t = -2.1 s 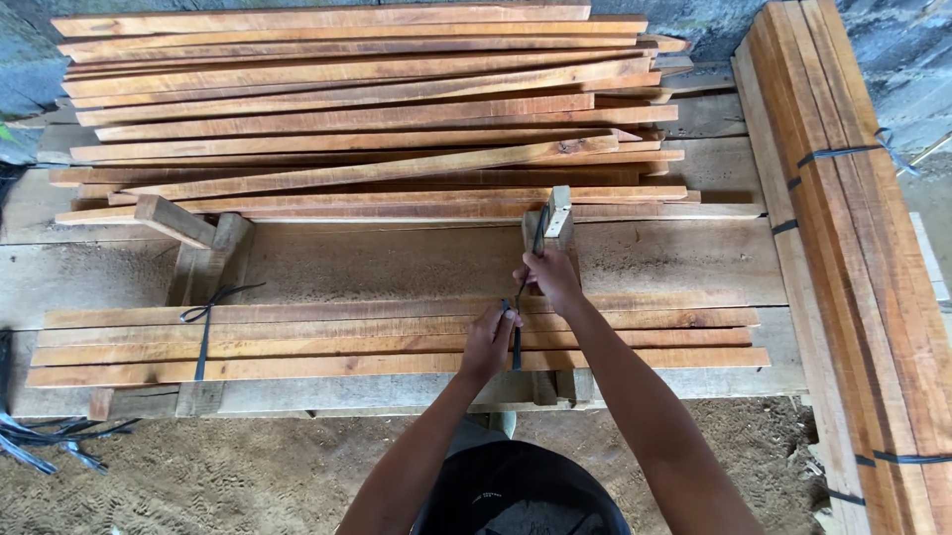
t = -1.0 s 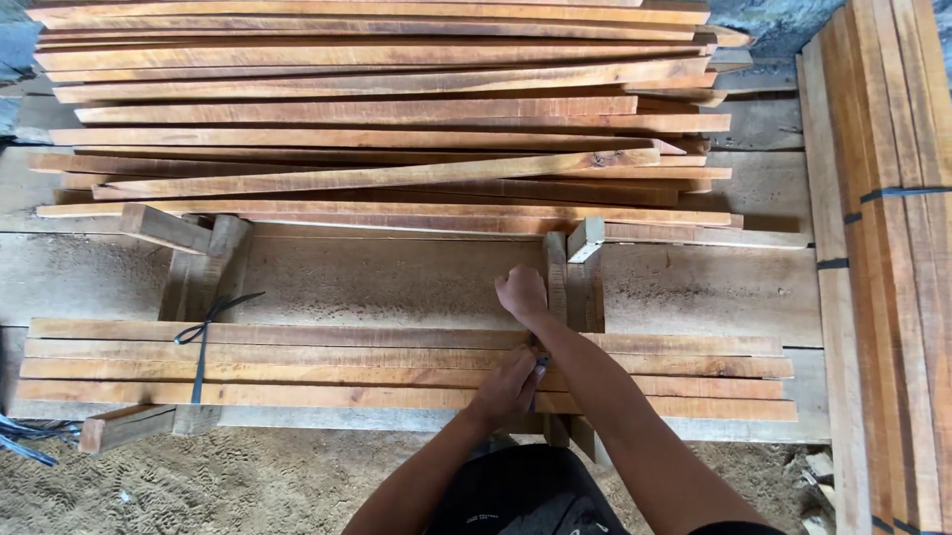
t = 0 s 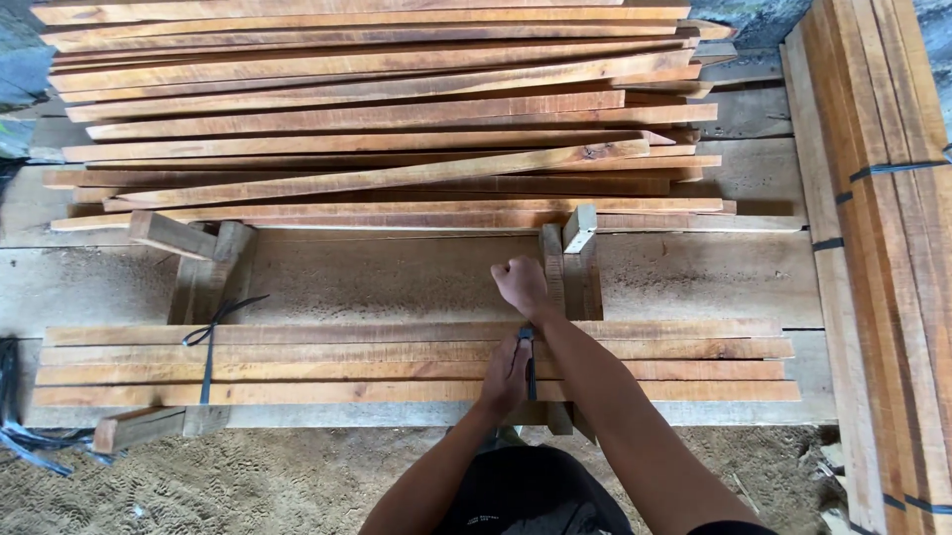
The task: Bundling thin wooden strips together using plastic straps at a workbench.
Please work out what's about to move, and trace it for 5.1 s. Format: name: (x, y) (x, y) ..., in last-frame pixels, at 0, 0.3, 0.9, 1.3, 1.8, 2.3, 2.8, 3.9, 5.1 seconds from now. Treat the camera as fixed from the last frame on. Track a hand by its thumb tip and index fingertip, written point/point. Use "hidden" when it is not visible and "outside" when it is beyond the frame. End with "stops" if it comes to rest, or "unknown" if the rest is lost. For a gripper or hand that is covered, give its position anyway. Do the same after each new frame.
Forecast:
dark plastic strap: (530, 351) (526, 352) (525, 356) (529, 353) (528, 355) (533, 366) (530, 358) (531, 368) (536, 371)
left hand: (521, 339)/(528, 358) (518, 337)/(527, 353) (515, 341)/(517, 364) (516, 336)/(526, 359) (513, 337)/(526, 357) (524, 349)/(533, 371) (515, 339)/(526, 357) (518, 348)/(528, 371) (541, 328)/(532, 345)
right hand: (500, 269)/(510, 285) (499, 274)/(505, 286) (509, 263)/(515, 284) (499, 271)/(511, 290) (496, 272)/(510, 288) (510, 274)/(519, 294) (496, 278)/(511, 295) (499, 280)/(512, 301) (571, 292)/(571, 305)

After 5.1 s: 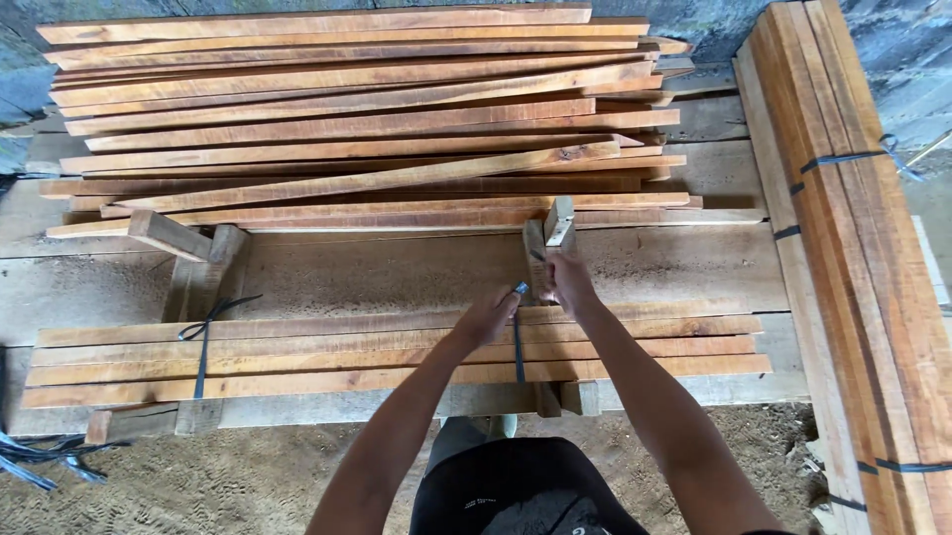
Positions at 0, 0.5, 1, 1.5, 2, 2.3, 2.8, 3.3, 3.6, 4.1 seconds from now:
left hand: (521, 285)/(512, 304) (500, 267)/(506, 281) (500, 289)/(508, 285) (522, 288)/(515, 311) (516, 280)/(514, 299) (525, 282)/(523, 287) (527, 295)/(514, 289) (526, 296)/(520, 290) (523, 298)/(518, 299) (520, 294)/(512, 290)
right hand: (549, 256)/(549, 267) (536, 311)/(526, 306) (529, 323)/(526, 322) (529, 322)/(523, 322) (547, 314)/(527, 298) (566, 292)/(550, 297) (534, 276)/(532, 288) (513, 245)/(509, 240) (520, 302)/(530, 288) (527, 300)/(524, 297)

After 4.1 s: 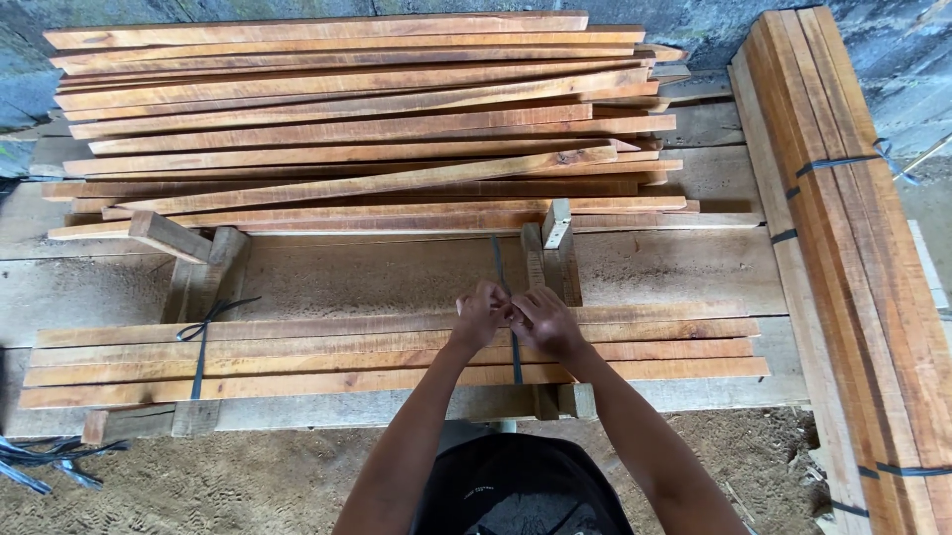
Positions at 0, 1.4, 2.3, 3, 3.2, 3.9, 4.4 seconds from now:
left hand: (510, 305)/(502, 301) (508, 313)/(495, 311) (514, 312)/(502, 305) (503, 313)/(499, 314) (505, 318)/(501, 315) (508, 312)/(503, 314) (505, 315)/(502, 326)
right hand: (515, 310)/(512, 306) (511, 309)/(522, 318) (512, 300)/(515, 308) (516, 303)/(514, 298) (512, 295)/(513, 293) (520, 289)/(517, 288) (518, 288)/(519, 287)

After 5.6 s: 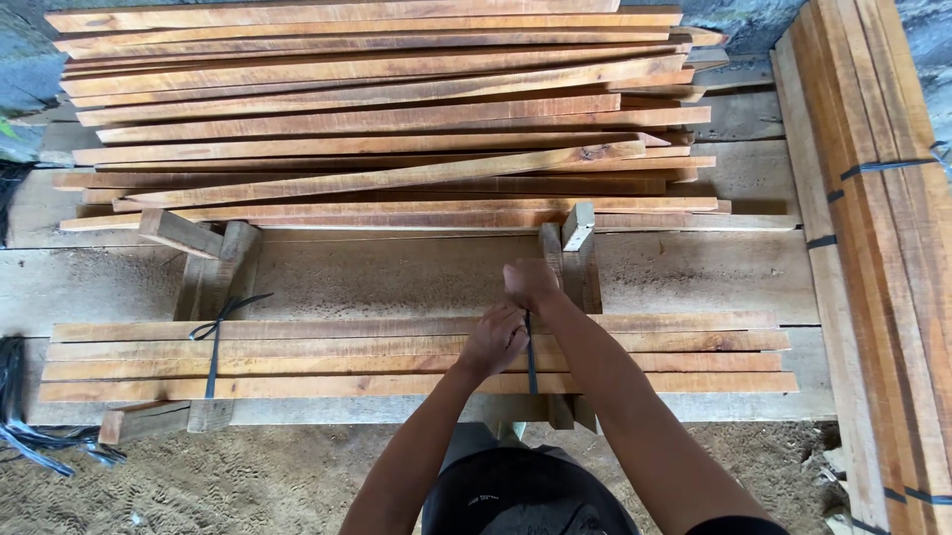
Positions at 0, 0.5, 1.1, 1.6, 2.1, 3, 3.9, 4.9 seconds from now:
bundle of wooden strips: (418, 357) (396, 367) (389, 363) (371, 364) (361, 367) (364, 368) (377, 370) (366, 317)
dark plastic strap: (530, 342) (492, 483) (264, 533) outside outside outside outside (162, 519)
left hand: (523, 323)/(516, 337) (495, 306)/(490, 307) (338, 324)/(318, 310) (277, 331)/(262, 299) (278, 332)/(265, 299) (356, 346)/(345, 305) (254, 383)/(285, 330) (260, 312)/(239, 272)
right hand: (511, 282)/(520, 286) (508, 274)/(512, 290) (481, 324)/(497, 296) (493, 324)/(525, 295) (496, 324)/(527, 296) (352, 347)/(383, 303) (496, 377)/(461, 321) (476, 321)/(482, 271)

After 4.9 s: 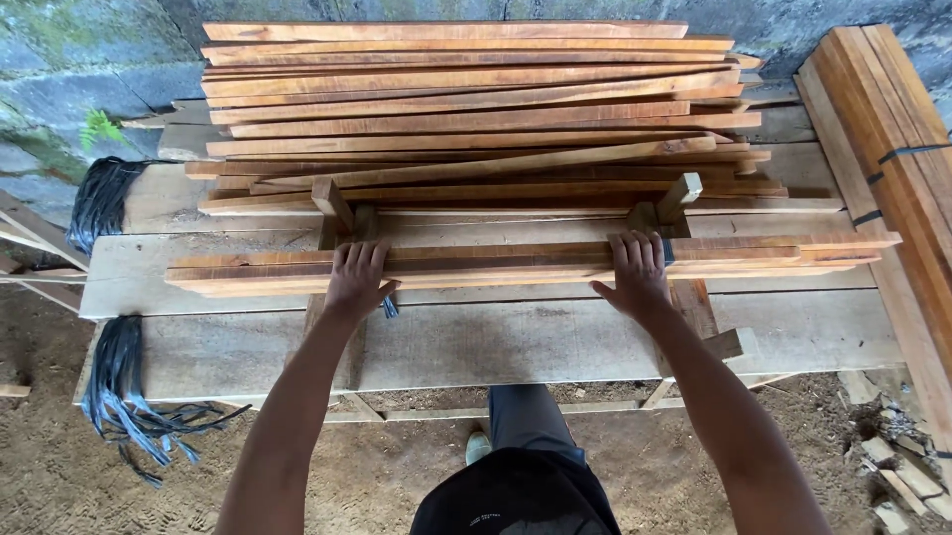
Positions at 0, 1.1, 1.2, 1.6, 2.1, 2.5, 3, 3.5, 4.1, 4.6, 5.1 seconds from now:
bundle of wooden strips: (533, 265) (536, 262) (536, 262) (538, 262) (537, 263) (543, 263) (515, 261) (516, 259) (538, 252) stops
dark plastic strap: (668, 251) (656, 243) (656, 240) (658, 236) (659, 237) (671, 242) (707, 222) (793, 221) (873, 227) (904, 221) (862, 226)
left hand: (392, 286)/(385, 244) (426, 275)/(410, 244) (429, 274)/(411, 244) (423, 284)/(412, 248) (415, 286)/(411, 248) (417, 284)/(410, 249) (489, 283)/(485, 240) (522, 278)/(521, 241) (551, 269)/(531, 230) (642, 262)/(616, 233) (644, 260)/(619, 231)
right hand: (596, 285)/(611, 234) (545, 272)/(567, 244) (546, 273)/(568, 243) (558, 280)/(560, 240) (559, 279)/(564, 246) (558, 278)/(565, 246) (543, 267)/(545, 241) (651, 269)/(646, 233) (744, 265)/(753, 234) (748, 255)/(763, 237) (754, 264)/(749, 226)

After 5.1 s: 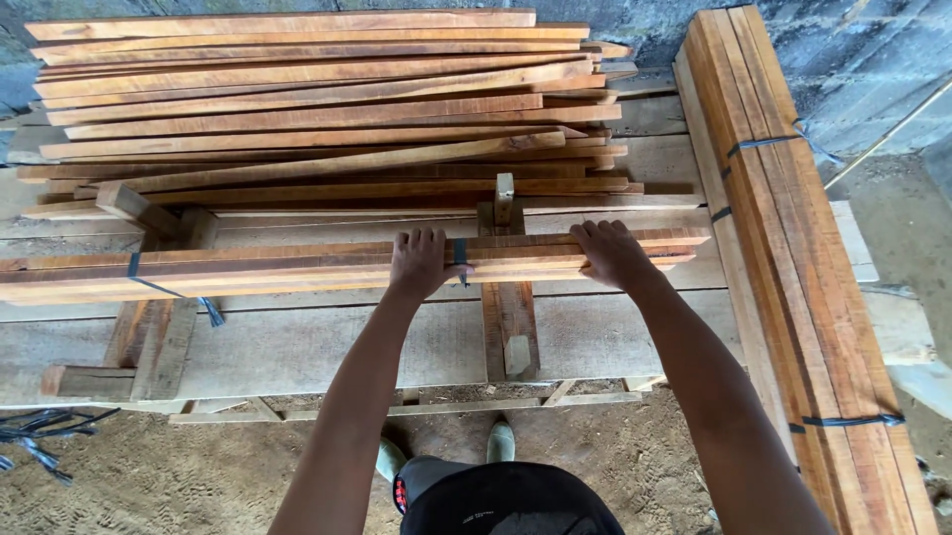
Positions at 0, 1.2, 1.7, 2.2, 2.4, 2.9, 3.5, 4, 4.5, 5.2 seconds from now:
bundle of wooden strips: (345, 265) (343, 270) (342, 273) (331, 280) (337, 274) (349, 263) (331, 268) (329, 263) (335, 260) (322, 261)
dark plastic strap: (460, 257) (461, 262) (465, 264) (460, 269) (460, 265) (459, 251) (449, 256) (450, 248) (452, 247) (415, 252)
left hand: (467, 269)/(436, 239) (443, 286)/(437, 248) (448, 288)/(441, 246) (332, 296)/(308, 261) (318, 294)/(294, 256) (321, 279)/(304, 243) (315, 281)/(298, 250) (298, 278)/(267, 250) (299, 271)/(270, 247) (206, 282)/(192, 252)
right hand: (587, 272)/(576, 232) (523, 278)/(531, 242) (526, 281)/(533, 242) (515, 284)/(524, 246) (501, 281)/(514, 237) (338, 280)/(345, 242) (345, 282)/(347, 250) (324, 273)/(352, 250) (331, 273)/(354, 248) (293, 281)/(323, 248)

